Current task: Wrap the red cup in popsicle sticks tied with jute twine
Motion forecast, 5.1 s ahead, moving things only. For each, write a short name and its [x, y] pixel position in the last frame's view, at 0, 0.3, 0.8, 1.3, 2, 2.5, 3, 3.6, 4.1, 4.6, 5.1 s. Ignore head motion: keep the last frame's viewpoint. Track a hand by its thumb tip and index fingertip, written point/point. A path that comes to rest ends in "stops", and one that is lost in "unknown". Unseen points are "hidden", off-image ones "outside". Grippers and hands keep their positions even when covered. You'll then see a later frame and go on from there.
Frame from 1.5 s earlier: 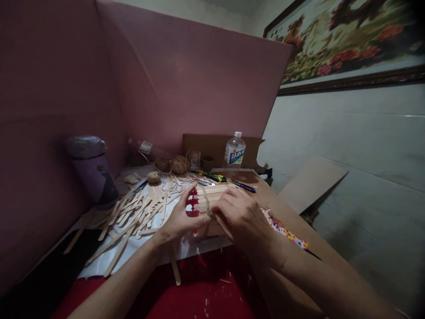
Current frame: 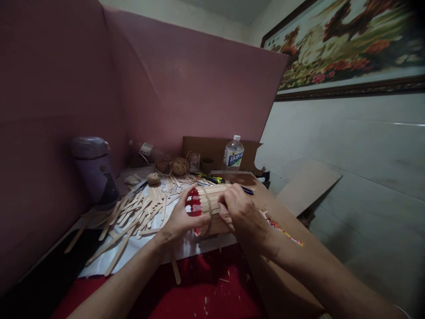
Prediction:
red cup wrapped in popsicle sticks and twine: [212, 206] [213, 206] [214, 204] [214, 204] [216, 201] [218, 199] [222, 198] [220, 198] [216, 197] [217, 200] [218, 203]
left hand: [211, 216]/[197, 185] [211, 215]/[197, 185] [209, 213]/[196, 182] [212, 216]/[196, 183] [208, 215]/[196, 179] [209, 222]/[190, 177] unknown
right hand: [221, 203]/[218, 208] [216, 209]/[218, 216] [221, 210]/[219, 215] [216, 209]/[217, 215] [232, 204]/[231, 214] [229, 199]/[231, 208] [234, 184]/[233, 185] [233, 197]/[236, 187] [215, 213]/[211, 213] [213, 215]/[217, 225] [213, 216]/[219, 227]

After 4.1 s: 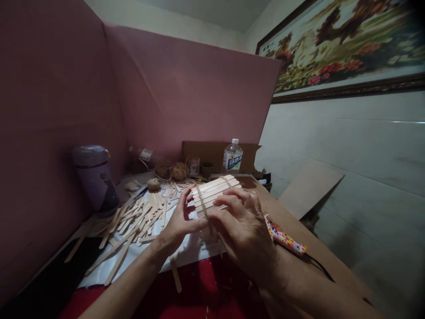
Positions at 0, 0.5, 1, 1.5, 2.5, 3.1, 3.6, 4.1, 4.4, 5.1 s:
left hand: [207, 219]/[195, 184] [211, 224]/[196, 183] [212, 227]/[198, 187] [209, 221]/[195, 188] [209, 218]/[193, 188] [206, 213]/[192, 188] [208, 214]/[192, 187] [208, 214]/[192, 189] [210, 215]/[194, 191] [206, 211]/[194, 189]
right hand: [214, 218]/[210, 218] [212, 220]/[217, 230] [212, 221]/[218, 232] [211, 217]/[215, 225] [215, 218]/[213, 223] [217, 211]/[215, 218] [214, 214]/[213, 218] [215, 213]/[212, 220] [217, 217]/[214, 224] [213, 211]/[213, 215]

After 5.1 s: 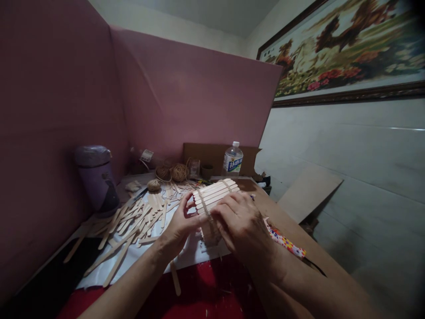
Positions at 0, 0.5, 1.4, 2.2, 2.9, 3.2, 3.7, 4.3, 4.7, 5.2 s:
left hand: [207, 213]/[195, 191] [210, 217]/[193, 190] [212, 218]/[194, 189] [208, 215]/[195, 190] [210, 216]/[193, 191] [203, 208]/[193, 190] [197, 207]/[193, 186] [206, 217]/[193, 185] [208, 220]/[195, 187] [207, 216]/[191, 188]
right hand: [214, 213]/[214, 217] [215, 216]/[214, 221] [216, 219]/[213, 223] [216, 217]/[213, 221] [214, 215]/[212, 222] [221, 222]/[215, 228] [231, 226]/[224, 223] [212, 217]/[210, 220] [213, 218]/[213, 223] [211, 214]/[211, 220]

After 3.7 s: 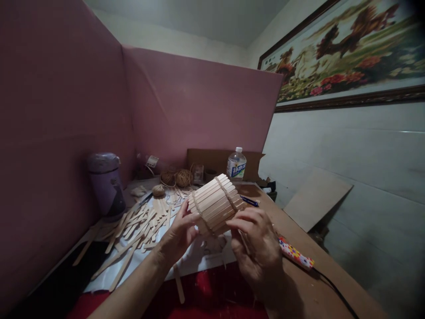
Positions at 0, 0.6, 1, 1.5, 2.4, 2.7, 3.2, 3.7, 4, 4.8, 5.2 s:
red cup wrapped in popsicle sticks and twine: [215, 206] [220, 208] [221, 210] [216, 211] [216, 207] [216, 208] [214, 207] [209, 208] [210, 209] [213, 210] [211, 214]
left hand: [201, 213]/[197, 192] [210, 223]/[197, 191] [212, 225]/[199, 192] [210, 221]/[195, 193] [212, 218]/[193, 192] [213, 221]/[193, 192] [212, 219]/[194, 193] [209, 215]/[191, 195] [207, 214]/[193, 197] [211, 219]/[193, 194] [212, 217]/[194, 199]
right hand: [234, 232]/[227, 228] [216, 222]/[214, 226] [217, 224]/[216, 228] [215, 219]/[215, 225] [218, 219]/[216, 224] [217, 221]/[215, 226] [219, 219]/[214, 222] [217, 214]/[212, 218] [230, 195]/[225, 197] [215, 220]/[215, 222] [227, 201]/[222, 205]

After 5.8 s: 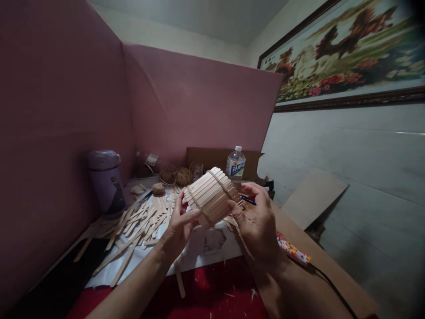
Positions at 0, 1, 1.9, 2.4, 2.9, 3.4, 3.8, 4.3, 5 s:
red cup wrapped in popsicle sticks and twine: [212, 198] [216, 203] [217, 205] [219, 204] [223, 205] stops
left hand: [200, 209]/[189, 185] [199, 214]/[197, 186] [202, 215]/[198, 187] [204, 216]/[200, 190] [204, 215]/[202, 192] [204, 218]/[201, 194] [203, 219]/[201, 195] [207, 223]/[205, 192] [206, 217]/[204, 195]
right hand: [232, 200]/[238, 191] [230, 210]/[233, 202] [231, 215]/[233, 207] [235, 213]/[238, 209] [244, 217]/[247, 212] [244, 222]/[245, 215] [244, 225]/[245, 215] [242, 216]/[244, 212] [236, 213]/[239, 210]

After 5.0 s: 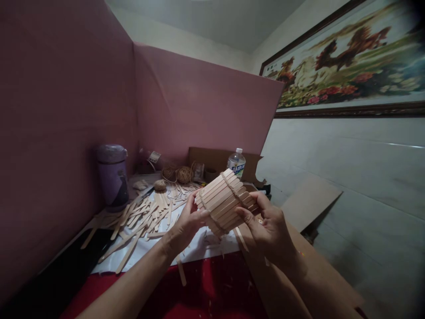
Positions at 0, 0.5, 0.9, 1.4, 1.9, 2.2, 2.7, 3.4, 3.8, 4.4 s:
red cup wrapped in popsicle sticks and twine: [224, 203] [209, 193] [197, 207] [200, 205] [199, 205] [198, 202] [198, 202] [198, 202] [199, 204] [203, 213]
left hand: [210, 209]/[208, 191] [178, 182]/[173, 183] [176, 183]/[169, 183] [181, 185]/[188, 193] unknown
right hand: [239, 207]/[241, 205] [216, 201]/[214, 201] [212, 195]/[212, 191] [225, 195]/[213, 200] [215, 214]/[209, 205] [219, 213]/[211, 207] [218, 211]/[216, 207] [222, 203]/[219, 203] [218, 209]/[215, 199] [228, 202]/[215, 190]

